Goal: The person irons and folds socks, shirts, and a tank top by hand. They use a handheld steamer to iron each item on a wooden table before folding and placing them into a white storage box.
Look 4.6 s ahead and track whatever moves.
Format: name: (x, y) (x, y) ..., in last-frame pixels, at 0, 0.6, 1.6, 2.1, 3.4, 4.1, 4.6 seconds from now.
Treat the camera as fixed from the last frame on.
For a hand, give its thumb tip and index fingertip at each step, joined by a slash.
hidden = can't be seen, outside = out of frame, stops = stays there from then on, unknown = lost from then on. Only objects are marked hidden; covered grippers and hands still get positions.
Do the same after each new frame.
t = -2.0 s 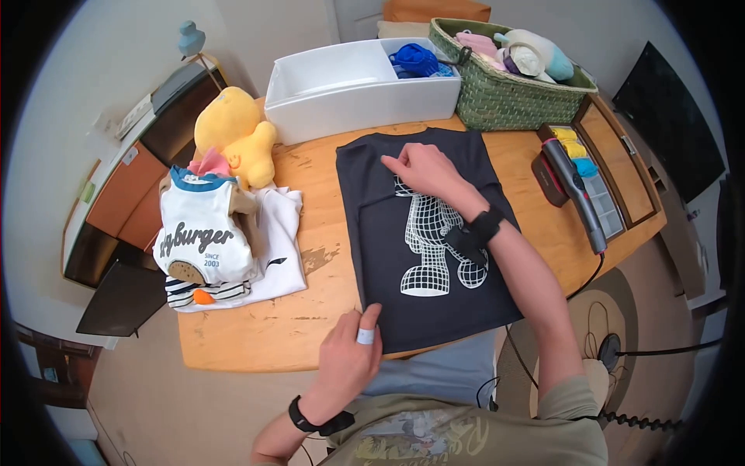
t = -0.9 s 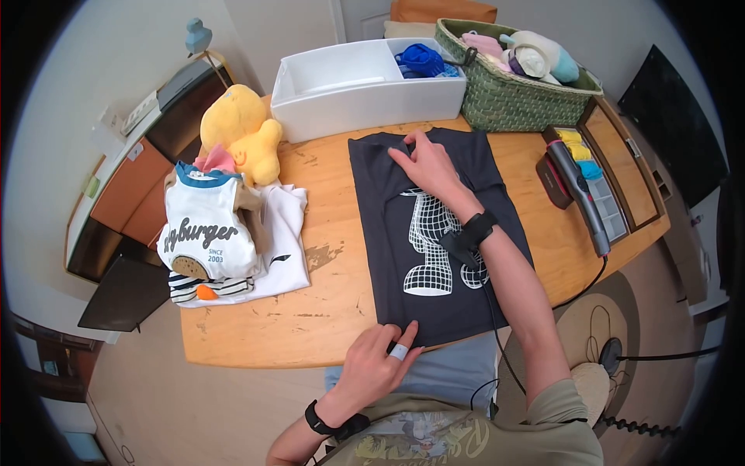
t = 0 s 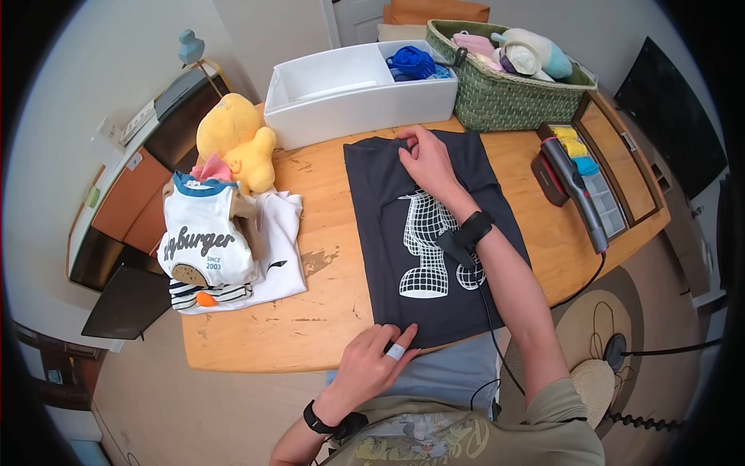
right hand: (402, 152)/(404, 139) (408, 159)/(405, 147) (458, 179)/(466, 165) (458, 163)/(459, 163) (512, 309)/(513, 295) (491, 340)/(489, 312) (501, 249)/(508, 246)

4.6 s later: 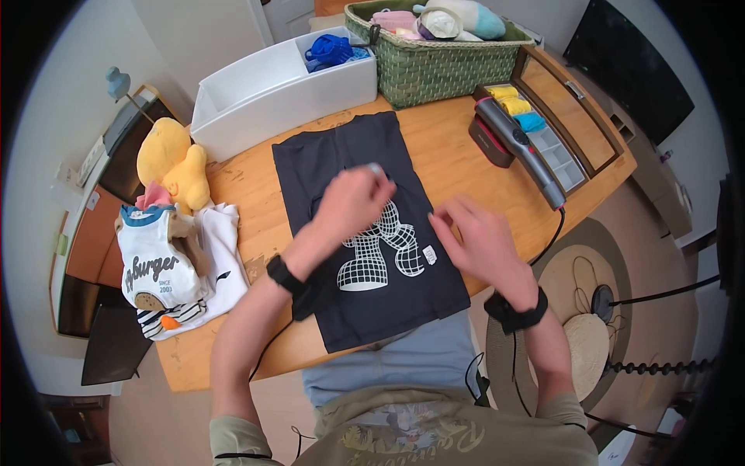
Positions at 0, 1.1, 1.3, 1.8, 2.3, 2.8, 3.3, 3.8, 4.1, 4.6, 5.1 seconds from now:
left hand: (390, 186)/(378, 192) (447, 308)/(430, 312) (443, 311)/(428, 318) (441, 316)/(426, 307) (362, 220)/(345, 221) (347, 178)/(330, 176) (341, 185)/(329, 180) (336, 187)/(325, 182) (339, 188)/(331, 182) (342, 188)/(333, 182) (344, 170)/(330, 174)
right hand: (435, 223)/(443, 219) (394, 181)/(403, 178) (393, 183)/(403, 182) (391, 185)/(402, 180) (348, 166)/(365, 160) (353, 161)/(361, 160) (350, 170)/(361, 169) (354, 180)/(368, 174) (353, 175)/(363, 173) (348, 170)/(354, 170) (352, 143)/(356, 139)

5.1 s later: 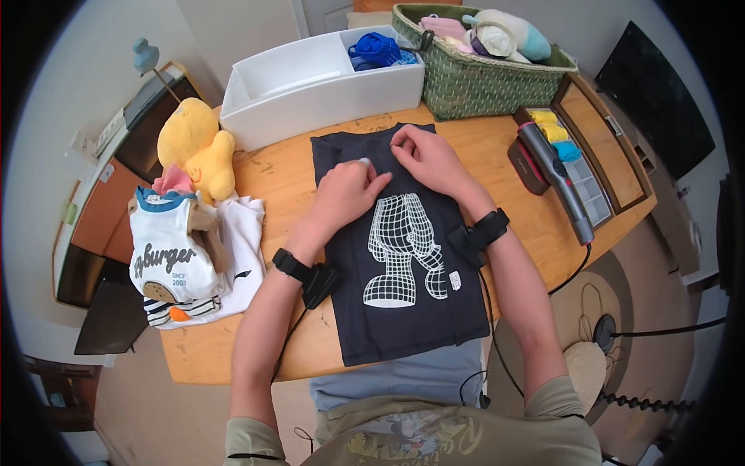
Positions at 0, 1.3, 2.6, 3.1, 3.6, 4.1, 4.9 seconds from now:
dark navy printed T-shirt: (397, 236) (397, 239) (395, 247) (402, 290) (402, 260) (399, 244) (397, 238)
left hand: (383, 178)/(367, 181) (381, 194)/(382, 160) (354, 370)/(365, 346) (352, 408)/(361, 398) (334, 229)/(337, 221) (329, 195)/(321, 193) (327, 184)/(317, 182)
right hand: (395, 152)/(398, 147) (392, 176)/(385, 145) (480, 335)/(466, 309) (491, 373)/(488, 362) (467, 218)/(464, 212) (450, 187)/(453, 183) (451, 179)/(453, 172)

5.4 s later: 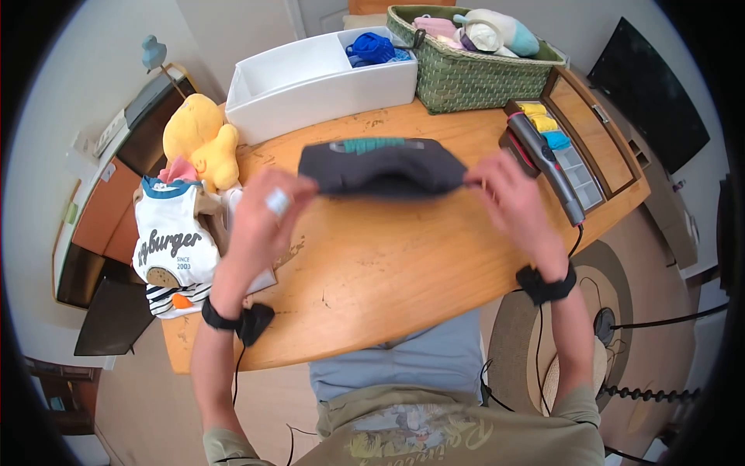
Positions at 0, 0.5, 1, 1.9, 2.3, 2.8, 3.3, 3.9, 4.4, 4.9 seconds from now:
dark navy printed T-shirt: (382, 168) (382, 235) (381, 238) (389, 236) (389, 249) (383, 247) (386, 227) stops
left hand: (305, 199)/(308, 189) (334, 305)/(336, 287) (360, 252)/(344, 203) (362, 268)/(380, 231) (359, 258)/(360, 219) (377, 320)/(399, 282) (350, 251)/(360, 216) (376, 253)/(371, 206) (349, 231)/(353, 200) (336, 213)/(338, 184)
right hand: (475, 189)/(474, 178) (461, 274)/(460, 255) (395, 250)/(397, 198) (434, 225)/(437, 200) (421, 317)/(440, 301) (418, 218)/(413, 193) (429, 233)/(438, 192) (400, 229)/(400, 181) (522, 140)/(542, 130) (506, 156)/(534, 131)

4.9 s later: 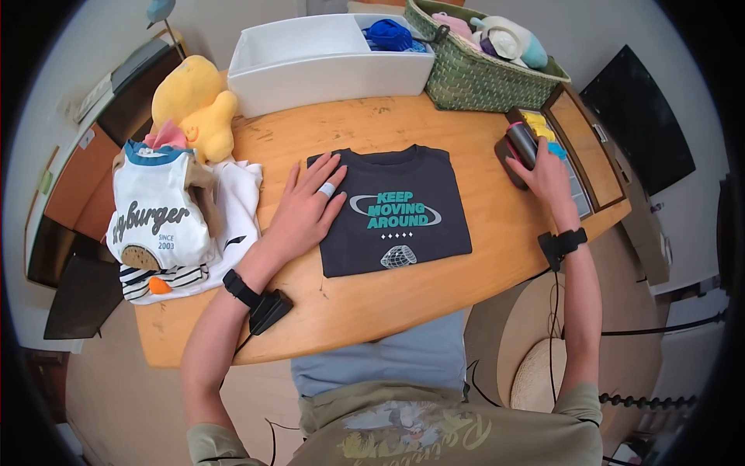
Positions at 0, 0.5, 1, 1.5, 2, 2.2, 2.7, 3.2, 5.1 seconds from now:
gray and pink handheld steamer: (530, 161) (408, 189) (404, 202) (445, 203) (495, 197) (498, 199) (501, 200) (499, 204) (461, 215)
left hand: (338, 198)/(344, 168) (335, 196)/(342, 169) (335, 197)/(344, 168) (352, 214)/(340, 167) (362, 245)/(379, 210) (368, 253)/(379, 211) (376, 267)/(382, 220) (377, 272)/(369, 204) unknown
right hand: (509, 160)/(537, 140) (391, 216)/(392, 153) (395, 231)/(384, 170) (436, 225)/(442, 165) (486, 209)/(506, 161) (507, 222)/(515, 173) (530, 212)/(512, 194) (528, 231)/(517, 194) (484, 237)/(480, 204)

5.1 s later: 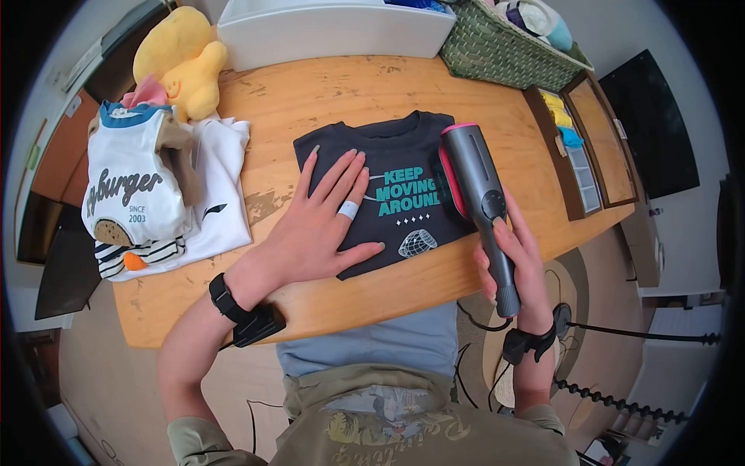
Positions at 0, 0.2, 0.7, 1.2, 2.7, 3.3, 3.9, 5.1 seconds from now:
gray and pink handheld steamer: (477, 195) (493, 192) (510, 197) (452, 237) (394, 213) (429, 281) (346, 208) (346, 304)
right hand: (501, 223)/(497, 185) (515, 216)/(510, 182) (531, 236)/(536, 188) (470, 281)/(476, 225) (420, 247)/(415, 192) (460, 318)/(445, 256) (370, 250)/(377, 190) (367, 354)/(366, 281)

